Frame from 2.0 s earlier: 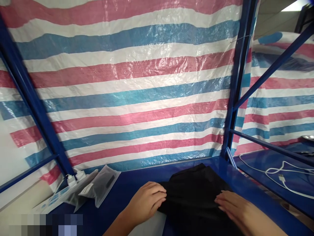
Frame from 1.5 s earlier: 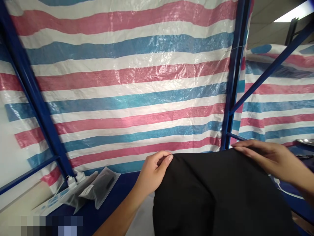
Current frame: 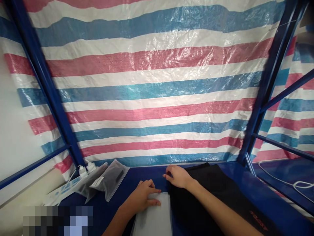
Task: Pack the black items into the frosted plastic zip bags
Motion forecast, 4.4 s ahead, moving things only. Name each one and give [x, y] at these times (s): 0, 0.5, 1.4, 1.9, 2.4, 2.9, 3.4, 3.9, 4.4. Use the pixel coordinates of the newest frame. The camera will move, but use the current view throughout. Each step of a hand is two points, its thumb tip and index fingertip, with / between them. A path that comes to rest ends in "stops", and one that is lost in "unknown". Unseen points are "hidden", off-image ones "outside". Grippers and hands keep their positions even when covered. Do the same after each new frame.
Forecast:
black balaclava with red logo: hidden hidden hidden hidden hidden [164, 169] [166, 169] [172, 169] [166, 170]
frosted zip bag: [113, 179] [115, 177] [147, 175] [147, 172] [159, 166] [162, 168] [167, 168] [143, 158] [153, 166]
left hand: [163, 207]/[163, 194] [120, 175]/[113, 167] [161, 178]/[166, 174] [162, 178]/[166, 177] [144, 169]/[147, 168] [152, 171]/[153, 163] [157, 173]/[159, 179] [136, 163]/[138, 164] [150, 168]/[152, 163]
right hand: [165, 176]/[168, 176] [164, 178]/[165, 179] [165, 176]/[163, 177] [166, 177]/[163, 180] [173, 164]/[175, 166] [167, 172]/[167, 163] [168, 173]/[166, 170] [174, 166]/[172, 167] [169, 173]/[167, 172]

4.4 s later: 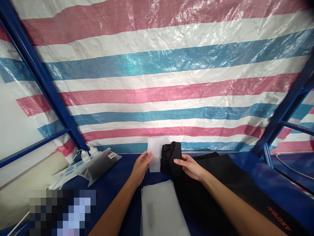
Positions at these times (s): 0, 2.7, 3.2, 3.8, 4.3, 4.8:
black balaclava with red logo: [171, 158] [173, 149] [173, 151] [200, 194] [211, 194] [240, 190]
left hand: [153, 155]/[155, 150] [184, 193]/[184, 187] [164, 140]/[165, 142] [180, 203]/[179, 181] [178, 177]/[186, 168] [197, 136]/[198, 134]
right hand: [175, 161]/[172, 160] [181, 150]/[180, 148] [190, 146]/[185, 147] [237, 211]/[229, 188] [270, 192]/[256, 177] [274, 131]/[263, 131]

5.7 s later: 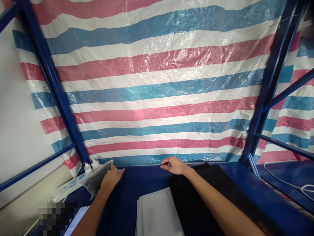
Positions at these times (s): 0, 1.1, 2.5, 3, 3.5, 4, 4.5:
black balaclava with red logo: hidden hidden hidden [159, 164] [159, 160] [167, 161] [161, 163]
frosted zip bag with label: hidden [105, 183] [158, 162] [158, 164] [160, 160] [152, 161] [152, 156]
right hand: [162, 167]/[160, 169] [165, 166]/[167, 169] [171, 160]/[170, 162] [167, 167]/[162, 163] [167, 163]/[165, 157] [170, 160]/[170, 158] [165, 169]/[165, 166]

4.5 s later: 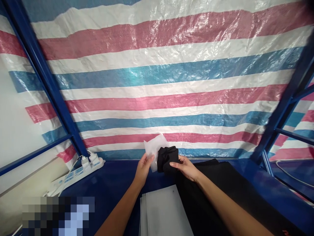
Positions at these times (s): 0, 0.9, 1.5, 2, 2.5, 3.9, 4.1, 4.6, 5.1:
black balaclava with red logo: [168, 159] [174, 156] [174, 153] [172, 152] [174, 155] [228, 195] [266, 196] [223, 199] [223, 199]
frosted zip bag with label: [155, 150] [146, 154] [141, 190] [161, 217] [161, 217] [161, 217] [161, 217] [161, 217] [157, 207]
stack of frosted zip bags: [164, 212] [164, 212] [164, 212] [164, 212] [164, 212] [164, 212] [164, 212] [164, 212] [158, 208]
left hand: [153, 155]/[153, 150] [140, 154]/[138, 152] [152, 223]/outside [181, 183]/[191, 187] [165, 150]/[165, 148] [186, 155]/[189, 150] [205, 136]/[205, 131] unknown
right hand: [171, 164]/[170, 161] [177, 157]/[175, 155] [179, 153]/[176, 152] [179, 151]/[179, 152] [186, 148]/[181, 151] [292, 169]/[269, 160] outside/[313, 130] [214, 156]/[211, 151] [161, 153]/[160, 152]

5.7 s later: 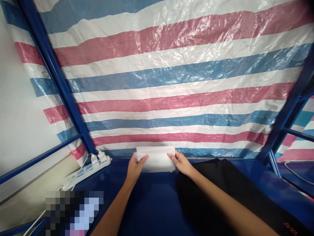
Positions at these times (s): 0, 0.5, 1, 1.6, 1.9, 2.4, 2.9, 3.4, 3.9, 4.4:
black balaclava with red logo: [226, 197] [226, 197] [226, 197] [226, 197] [226, 197] [226, 197] [226, 197] [226, 197] [222, 197] [197, 176]
frosted zip bag with label: [156, 159] [157, 164] [158, 168] [158, 191] [150, 182] [140, 177] [137, 178] stops
stack of frosted zip bags: [156, 160] [157, 165] [158, 169] [158, 192] [150, 183] [140, 178] [137, 178] stops
pile of black balaclavas: [229, 195] [229, 195] [229, 195] [229, 195] [229, 195] [229, 195] [229, 195] [229, 195] [223, 198] [198, 177]
left hand: [147, 156]/[144, 152] [149, 160]/[145, 153] [145, 160]/[145, 157] [157, 176]/[160, 166] [144, 171]/[145, 162] [149, 168]/[154, 160] [151, 170]/[153, 162] [149, 170]/[152, 161] [151, 167]/[150, 158] [151, 174]/[153, 162]
right hand: [168, 155]/[166, 155] [166, 159]/[165, 157] [167, 158]/[169, 156] [163, 173]/[166, 169] [165, 163]/[166, 160] [165, 162]/[167, 160] [165, 163]/[166, 162] [168, 157]/[169, 157] [212, 206]/[200, 181] [173, 186]/[171, 169]

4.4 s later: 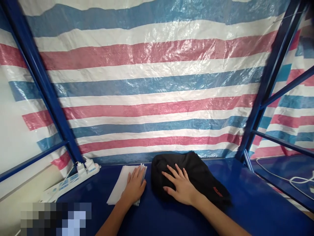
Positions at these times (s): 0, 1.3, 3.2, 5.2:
black balaclava with red logo: [186, 178] [178, 172] [183, 233] hidden
pile of black balaclavas: [188, 179] [180, 175] stops
left hand: [143, 180]/[145, 168] [162, 187]/[168, 180] [146, 220]/[152, 200] unknown
right hand: [165, 190]/[162, 173] [176, 186]/[169, 181] [222, 222]/[223, 226] unknown

